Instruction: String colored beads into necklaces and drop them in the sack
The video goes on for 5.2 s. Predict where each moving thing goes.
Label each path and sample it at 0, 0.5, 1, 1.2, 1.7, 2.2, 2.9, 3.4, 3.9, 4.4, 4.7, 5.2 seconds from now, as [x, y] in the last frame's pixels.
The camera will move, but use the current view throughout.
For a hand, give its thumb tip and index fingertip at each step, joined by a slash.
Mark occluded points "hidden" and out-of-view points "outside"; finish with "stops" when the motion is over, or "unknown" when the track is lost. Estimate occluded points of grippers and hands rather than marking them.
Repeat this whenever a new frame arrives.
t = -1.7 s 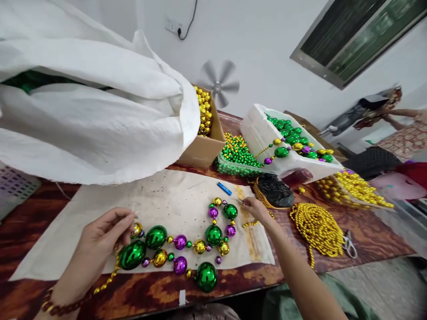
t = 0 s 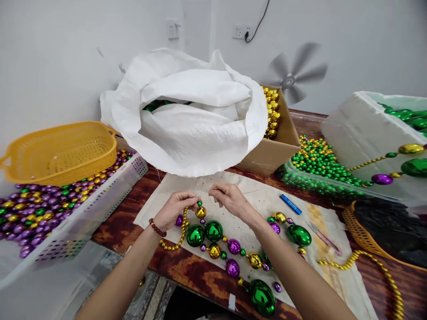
green, purple and gold bead necklace: [237, 251] [238, 248] [237, 248] [236, 248] [236, 248] [237, 248] [239, 248] [237, 250] [240, 251] [241, 250] [255, 287] outside
left hand: [201, 199]/[200, 203] [199, 204]/[200, 204] [197, 204]/[198, 203] [197, 202]/[198, 203] [195, 197]/[200, 199] [199, 199]/[199, 197] [200, 197]/[202, 197] [188, 197]/[190, 191] [194, 200]/[194, 208] [199, 185]/[196, 191] [215, 137]/[206, 154] [286, 157]/[276, 172]
right hand: [210, 193]/[210, 201] [197, 194]/[198, 205] [199, 185]/[195, 180] [194, 193]/[195, 203] [194, 204]/[195, 207] [196, 210]/[198, 219] [200, 200]/[201, 202] [217, 204]/[213, 209] [215, 210]/[214, 217] [215, 192]/[212, 204] [293, 109]/[282, 143] unknown

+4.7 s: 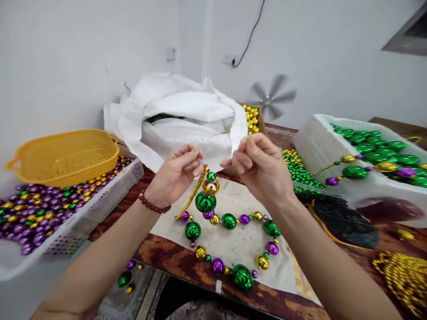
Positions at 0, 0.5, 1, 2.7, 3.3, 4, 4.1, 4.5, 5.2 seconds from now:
green, purple and gold bead necklace: [225, 231] [258, 254] [252, 248] hidden hidden outside outside outside outside
left hand: [205, 149]/[199, 159] [246, 162]/[242, 171] [246, 205]/[238, 209] unknown
right hand: [241, 138]/[240, 154] [309, 142]/[296, 156] [244, 200]/[243, 205] unknown

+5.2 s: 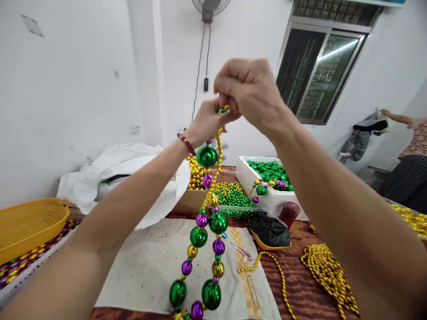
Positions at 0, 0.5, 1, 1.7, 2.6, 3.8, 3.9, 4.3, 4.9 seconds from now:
green, purple and gold bead necklace: [206, 222] [208, 186] [200, 224] [204, 252] [218, 262] [196, 267] [194, 266] stops
left hand: [240, 116]/[233, 118] [216, 95]/[214, 96] [217, 142]/[211, 142] [216, 202]/[212, 204] [218, 236]/[210, 239] [187, 267]/[184, 269] [185, 268]/[182, 271] [183, 275]/[182, 280] [181, 274]/[180, 280]
right hand: [219, 88]/[218, 95] [208, 52]/[208, 59] [197, 125]/[206, 132] [203, 190]/[207, 196] [210, 251]/[202, 254] [186, 287]/[183, 293] [186, 289]/[184, 296] [177, 249]/[177, 255] [188, 261]/[190, 269]

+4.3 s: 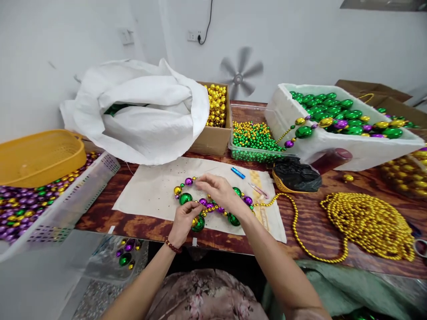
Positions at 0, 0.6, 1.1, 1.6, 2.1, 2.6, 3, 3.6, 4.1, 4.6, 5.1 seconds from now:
left hand: [204, 207]/[202, 209] [202, 206]/[201, 210] [207, 202]/[203, 199] [206, 200]/[201, 201] [203, 202]/[196, 202] [198, 199]/[196, 202] [199, 200]/[198, 202] [193, 192]/[188, 194] [201, 196]/[196, 194] [195, 195]/[188, 195] [194, 199]/[187, 199]
right hand: [198, 187]/[198, 193] [208, 196]/[209, 202] [209, 188]/[209, 193] [198, 185]/[196, 190] [202, 208]/[203, 214] [198, 198]/[197, 201] [199, 199]/[200, 202] [217, 197]/[216, 201] [211, 187]/[212, 190] [191, 186]/[189, 187] [196, 200]/[197, 206]

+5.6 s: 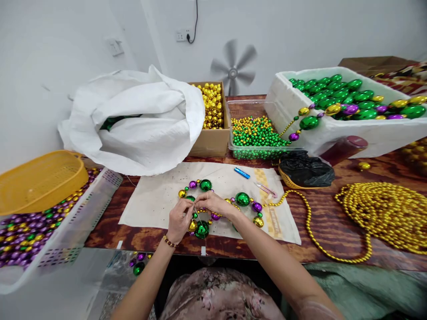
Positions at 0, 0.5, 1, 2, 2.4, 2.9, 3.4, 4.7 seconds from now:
pink thread snips: [266, 189] [266, 189] [266, 189] [266, 189] [266, 189] [266, 189] [266, 189] [206, 208]
left hand: [196, 207]/[195, 209] [189, 201]/[186, 205] [195, 202]/[190, 206] [196, 218]/[193, 221] [194, 216]/[192, 220] [199, 207]/[194, 213] [199, 196]/[194, 199] [192, 193]/[188, 197]
right hand: [194, 206]/[194, 209] [219, 201]/[219, 204] [218, 202]/[215, 203] [208, 222]/[198, 224] [207, 202]/[206, 203] [212, 195]/[217, 197] [217, 176]/[215, 178] [206, 209]/[201, 209]

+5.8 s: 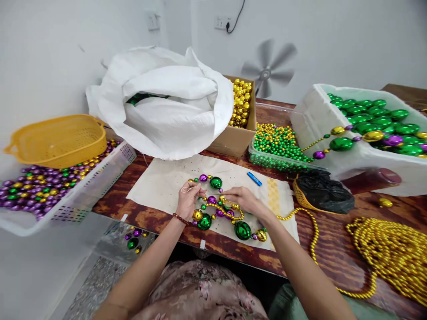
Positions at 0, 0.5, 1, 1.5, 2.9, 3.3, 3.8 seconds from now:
green, purple and gold bead necklace: [220, 210] [225, 209] [225, 209] [228, 207] [221, 199] stops
pink thread snips: [225, 196] [247, 196] [265, 197] [282, 198] stops
left hand: [204, 184]/[197, 187] [116, 218]/[113, 223] [138, 231]/[136, 236] [204, 214]/[195, 204] [192, 189]/[191, 187] stops

